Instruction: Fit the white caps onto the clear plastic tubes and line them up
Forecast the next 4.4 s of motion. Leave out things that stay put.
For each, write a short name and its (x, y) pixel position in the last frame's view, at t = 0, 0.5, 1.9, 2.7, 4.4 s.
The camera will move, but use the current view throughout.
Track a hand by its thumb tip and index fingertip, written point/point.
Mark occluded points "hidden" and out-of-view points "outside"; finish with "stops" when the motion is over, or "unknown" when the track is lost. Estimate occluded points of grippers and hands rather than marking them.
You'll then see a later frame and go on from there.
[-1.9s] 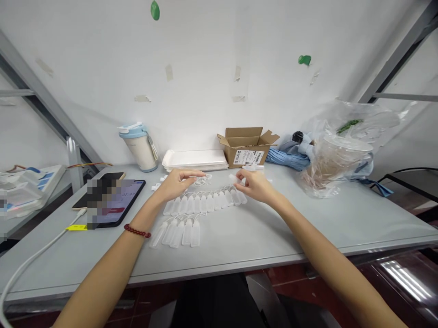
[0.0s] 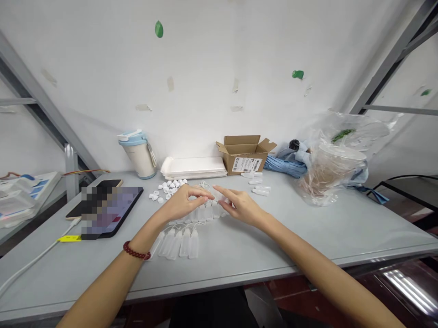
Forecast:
clear plastic tube: (218, 194) (219, 198) (215, 201) (203, 246) (203, 244)
small white nozzle cap: (210, 196) (213, 195) (215, 190) hidden (203, 231)
left hand: (209, 198)/(216, 200) (214, 196)/(217, 199) (216, 209)/(218, 193) (200, 257)/(209, 238) (193, 188)/(197, 190)
right hand: (221, 203)/(213, 187) (219, 206)/(212, 193) (218, 198)/(213, 197) (214, 249)/(213, 252) unknown

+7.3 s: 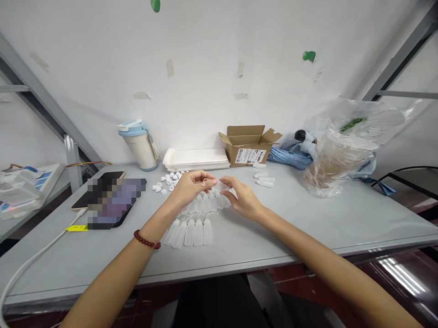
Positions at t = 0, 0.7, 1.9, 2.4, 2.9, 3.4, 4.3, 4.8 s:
clear plastic tube: (221, 186) (219, 188) (222, 188) (219, 201) (217, 231) stops
small white nozzle cap: (215, 180) (216, 181) (220, 178) hidden hidden hidden (216, 219) (216, 219)
left hand: (218, 181)/(215, 181) (222, 192)/(219, 191) (220, 196)/(222, 184) (215, 208)/(223, 196) (214, 242)/(222, 223) (213, 242)/(220, 226) (199, 177)/(205, 178) (194, 187)/(207, 188)
right hand: (223, 192)/(219, 182) (218, 196)/(216, 184) (224, 187)/(220, 182) (221, 199)/(219, 199) (227, 237)/(232, 237) (226, 235)/(226, 234) (250, 173)/(247, 175) (262, 174)/(257, 172)

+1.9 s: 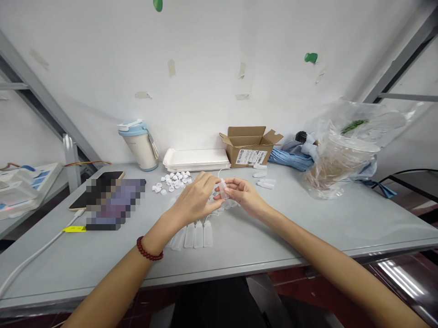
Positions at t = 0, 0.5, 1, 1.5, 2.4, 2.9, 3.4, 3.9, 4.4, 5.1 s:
clear plastic tube: (223, 190) (220, 203) (218, 234) stops
clear plastic tube: (260, 174) (260, 174) (260, 174) (260, 174) (259, 175) (259, 175) (258, 175) (229, 181) (225, 185) (224, 185)
small white nozzle cap: (221, 179) hidden hidden hidden (216, 221) stops
small white nozzle cap: hidden hidden hidden hidden hidden hidden (202, 169) (213, 174) (218, 179) (219, 178)
left hand: (221, 197)/(223, 185) (216, 210)/(224, 198) (214, 245)/(223, 226) (214, 245)/(221, 228) (199, 178)/(206, 179) (194, 188)/(208, 189) (195, 172)/(203, 171) (215, 175)/(214, 172) (219, 181)/(219, 180) (222, 182)/(222, 180)
right hand: (225, 189)/(221, 184) (222, 201)/(220, 200) (228, 240)/(233, 240) (227, 238)/(226, 236) (251, 174)/(248, 177) (263, 175)/(258, 173) (263, 179)/(257, 173) (231, 184)/(226, 176) (225, 191)/(220, 181) (225, 192)/(221, 181)

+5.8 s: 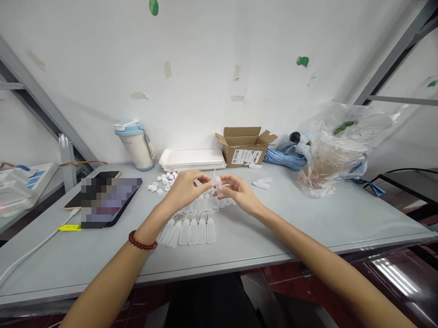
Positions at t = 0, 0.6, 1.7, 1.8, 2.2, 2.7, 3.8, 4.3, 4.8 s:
clear plastic tube: (218, 184) (221, 196) (219, 226) (218, 227) (219, 224) (219, 229) stops
clear plastic tube: (265, 180) (265, 180) (265, 180) (265, 180) (265, 180) (261, 179) (246, 182) (244, 178) (243, 177)
small white nozzle cap: (216, 176) hidden hidden hidden hidden (217, 217) stops
left hand: (214, 183)/(213, 185) (220, 201)/(223, 191) (222, 244)/(217, 227) (222, 243)/(217, 226) (227, 231)/(219, 217) (191, 182)/(197, 182) (187, 185)/(204, 182) (189, 187)/(205, 180) (192, 189)/(204, 184)
right hand: (217, 187)/(217, 181) (219, 191)/(220, 189) (228, 231)/(224, 233) (228, 231)/(225, 233) (228, 229)/(227, 231) (261, 184)/(259, 180) (250, 185)/(249, 186) (248, 182)/(250, 183) (247, 180)/(247, 181)

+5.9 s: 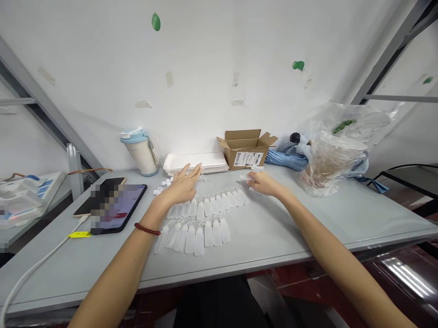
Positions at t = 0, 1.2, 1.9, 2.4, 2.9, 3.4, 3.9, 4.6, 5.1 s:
clear plastic tube: (245, 179) (244, 179) (233, 177) (225, 188) (223, 189) (223, 188) (224, 187) (227, 185) (228, 190)
small white nozzle cap: hidden hidden (210, 180) (220, 184) (218, 184) (217, 185) (220, 184) (223, 179) (226, 181)
left hand: (190, 189)/(204, 168) (200, 218)/(207, 183) (211, 179)/(211, 179) (221, 184)/(221, 183) (220, 183)/(219, 185) (220, 182)/(218, 185) (224, 185)/(223, 187) (221, 183)/(221, 189) (229, 198)/(234, 181)
right hand: (249, 181)/(248, 180) (248, 182)/(246, 181) (235, 182)/(233, 178) (224, 196)/(223, 192) (224, 194)/(224, 191) (224, 195)/(224, 190) (224, 195)/(223, 188) (226, 189)/(224, 184) (227, 187)/(223, 187)

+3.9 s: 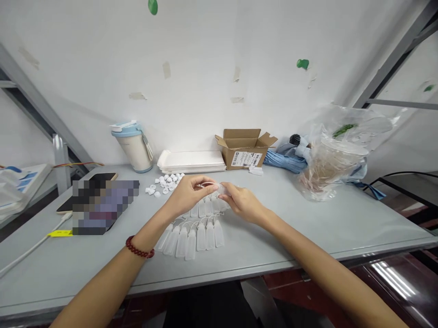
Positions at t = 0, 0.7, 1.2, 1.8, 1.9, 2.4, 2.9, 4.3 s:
clear plastic tube: (220, 189) (223, 186) (224, 193) (232, 224) (234, 227) (228, 232) stops
small white nozzle cap: (216, 185) (219, 180) (222, 183) hidden hidden hidden (223, 221) (223, 221)
left hand: (219, 187)/(219, 188) (216, 185)/(217, 190) (225, 201)/(230, 183) (235, 232)/(235, 217) (237, 238)/(234, 222) (232, 249)/(226, 232) (223, 206)/(217, 206) (197, 174)/(205, 175)
right hand: (220, 196)/(218, 189) (222, 191)/(220, 185) (223, 189)/(219, 189) (235, 225)/(239, 226) (238, 233)/(241, 231) (236, 237)/(238, 237) (231, 224)/(234, 226) (251, 179)/(250, 178)

